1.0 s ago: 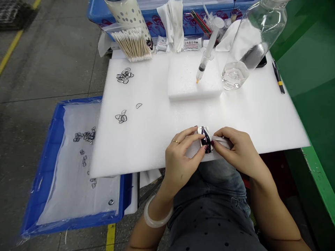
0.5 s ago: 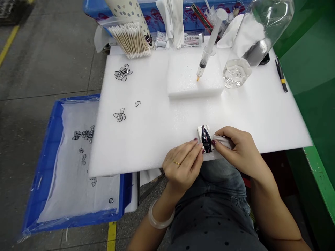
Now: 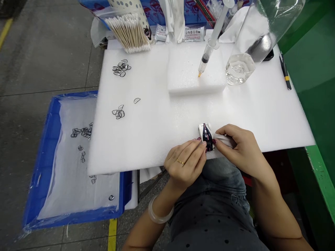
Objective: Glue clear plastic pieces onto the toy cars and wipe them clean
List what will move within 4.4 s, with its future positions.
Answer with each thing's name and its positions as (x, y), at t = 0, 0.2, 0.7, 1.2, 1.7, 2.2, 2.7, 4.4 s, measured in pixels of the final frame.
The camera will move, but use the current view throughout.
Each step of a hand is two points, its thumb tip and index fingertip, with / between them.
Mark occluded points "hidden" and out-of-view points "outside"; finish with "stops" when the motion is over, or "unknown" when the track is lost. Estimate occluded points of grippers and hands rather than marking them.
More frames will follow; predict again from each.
white wiping cloth: (224, 140) (224, 140) (224, 141) (223, 142) (222, 138) outside outside (276, 71)
clear plastic bottle with white cap: (262, 33) (262, 33) (262, 33) (262, 33) (262, 33) (262, 33) (282, 41) (242, 35)
left hand: (201, 148)/(206, 144) (202, 149)/(208, 145) (203, 149)/(208, 145) (204, 149)/(208, 145) (203, 149)/(208, 145) (209, 151)/(208, 125) (207, 151)/(209, 128) (211, 150)/(206, 129)
right hand: (216, 139)/(215, 141) (216, 139)/(215, 141) (215, 140)/(216, 142) (223, 145)/(220, 143) (225, 141)/(217, 136) outside outside (239, 67)/(236, 48)

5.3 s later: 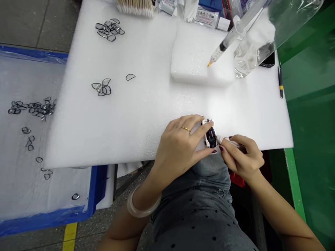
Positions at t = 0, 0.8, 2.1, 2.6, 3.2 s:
white wiping cloth: (225, 141) (227, 140) (223, 138) (239, 122) (236, 121)
left hand: (212, 146)/(210, 123) (210, 152)/(215, 138) (207, 141)/(213, 122) (208, 142)/(212, 121) (86, 101)/(147, 101)
right hand: (223, 144)/(221, 141) (227, 144)/(224, 139) (222, 141)/(220, 135) (240, 128)/(239, 116) (235, 130)/(243, 126)

